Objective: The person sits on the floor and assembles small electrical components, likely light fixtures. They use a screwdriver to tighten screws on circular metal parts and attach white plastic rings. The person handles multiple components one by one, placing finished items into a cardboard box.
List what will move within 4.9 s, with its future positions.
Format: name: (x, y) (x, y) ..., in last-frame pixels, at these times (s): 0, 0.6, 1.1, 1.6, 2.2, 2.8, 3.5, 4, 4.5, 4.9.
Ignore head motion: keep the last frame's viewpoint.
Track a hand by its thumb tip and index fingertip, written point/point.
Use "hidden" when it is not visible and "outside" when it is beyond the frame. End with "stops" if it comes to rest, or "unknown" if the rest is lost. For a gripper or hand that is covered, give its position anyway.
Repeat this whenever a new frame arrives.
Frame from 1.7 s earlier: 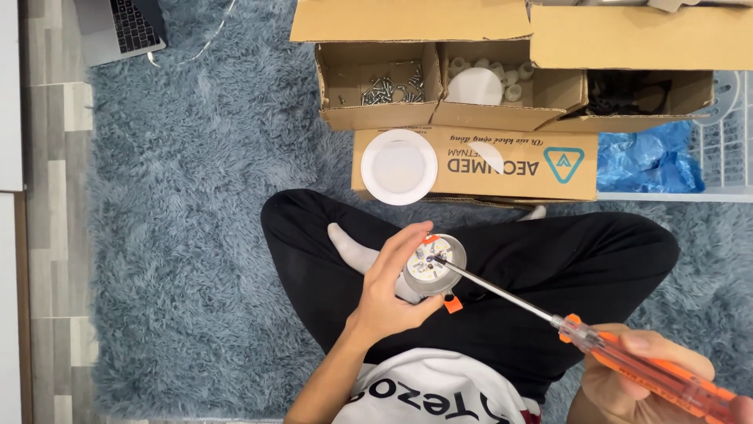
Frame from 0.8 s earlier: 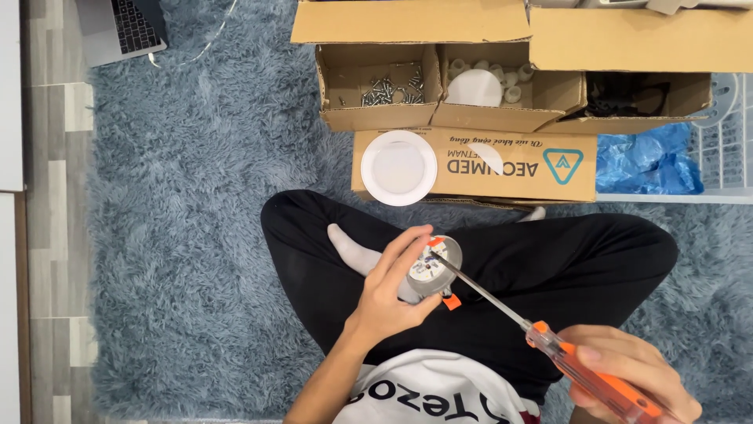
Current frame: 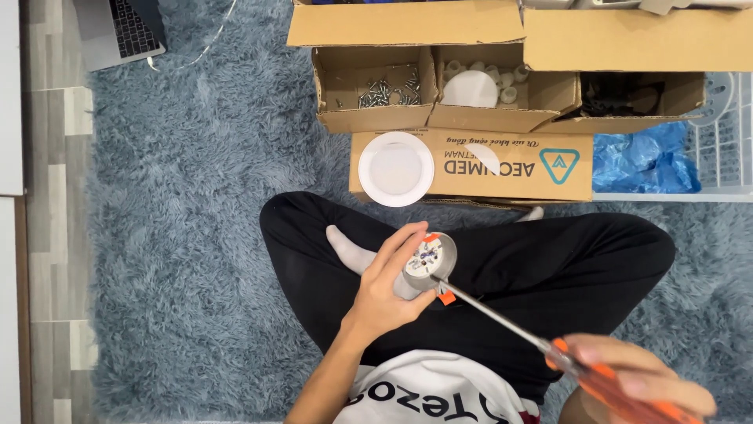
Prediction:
round metal downlight body with orange clips: (428, 260) (433, 265) (434, 262) (429, 258) (431, 259) (430, 262) (424, 269) (448, 274) stops
orange-handled screwdriver: (571, 363) (560, 348) (543, 350) (542, 332) (559, 344) (562, 330) (591, 303) (505, 298) stops
left hand: (435, 278)/(422, 234) (439, 282)/(426, 238) (439, 279)/(427, 234) (436, 277)/(420, 232) (440, 278)/(419, 231) (439, 280)/(419, 233) (453, 293)/(411, 244) (472, 327)/(434, 251) (405, 252)/(425, 255) (404, 245)/(427, 247)
right hand: (652, 422)/(625, 383) (599, 395)/(604, 357) (559, 390)/(568, 362) (602, 386)/(592, 338) (592, 391)/(626, 360) (594, 371)/(664, 350) (601, 291)/(609, 277) (472, 298)/(467, 270) (489, 309)/(468, 278) (495, 295)/(474, 277)

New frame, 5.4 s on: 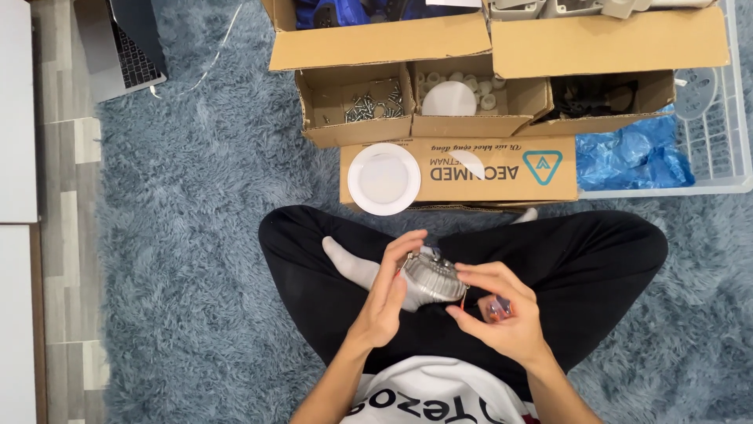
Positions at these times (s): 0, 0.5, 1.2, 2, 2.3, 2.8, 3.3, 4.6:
round metal downlight body with orange clips: (431, 278) (424, 276) (409, 261) (411, 263) (412, 263) (416, 264) (409, 257) (415, 267)
orange-handled screwdriver: (494, 309) (515, 311) (595, 310) (573, 302) (571, 309) (571, 314) (595, 320) (561, 301)
left hand: (402, 276)/(423, 244) (427, 307)/(415, 248) (420, 290)/(399, 242) (424, 291)/(405, 247) (423, 290)/(408, 250) (425, 289)/(413, 254) (419, 280)/(402, 243) (423, 292)/(415, 251)
right hand: (450, 306)/(458, 278) (500, 316)/(485, 293) (652, 336)/(691, 325) (622, 328)/(665, 312) (588, 333)/(673, 327) (580, 348)/(661, 335) (633, 356)/(728, 376) (585, 339)/(631, 306)

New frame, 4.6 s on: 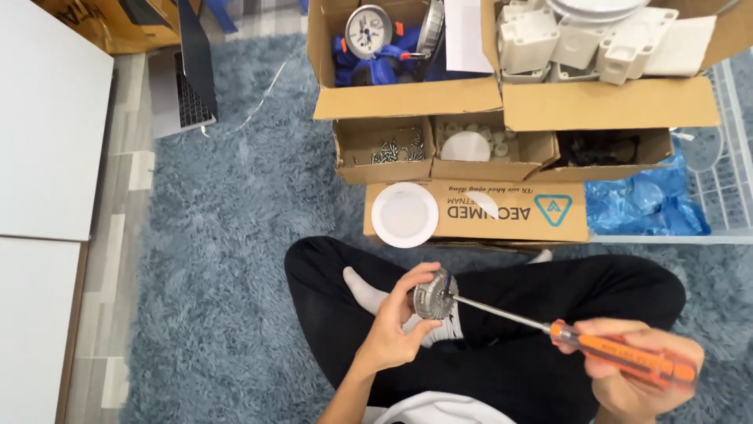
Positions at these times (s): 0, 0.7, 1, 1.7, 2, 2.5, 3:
round metal downlight body with orange clips: (433, 296) (411, 163) (388, 18) (381, 44) stops
orange-handled screwdriver: (572, 336) (599, 250) (560, 219) (522, 208) stops
white plastic trim ring: (405, 214) (405, 214) (405, 214) (405, 214) (402, 212) (420, 231) (486, 271)
frosted white diffuser disc: (405, 214) (405, 214) (405, 214) (405, 214) (402, 212) (418, 231) (475, 253)
left hand: (439, 318)/(433, 279) (413, 191)/(409, 124) (385, 26)/outside (417, 129)/(412, 105) (425, 246)/(418, 202) (432, 262)/(419, 211) (478, 270)/(488, 242)
right hand: (594, 370)/(638, 341) (651, 274)/(663, 260) (602, 237)/(600, 229) (553, 223)/(558, 214) (545, 214)/(557, 200) (474, 245)/(469, 232) (522, 261)/(484, 246)

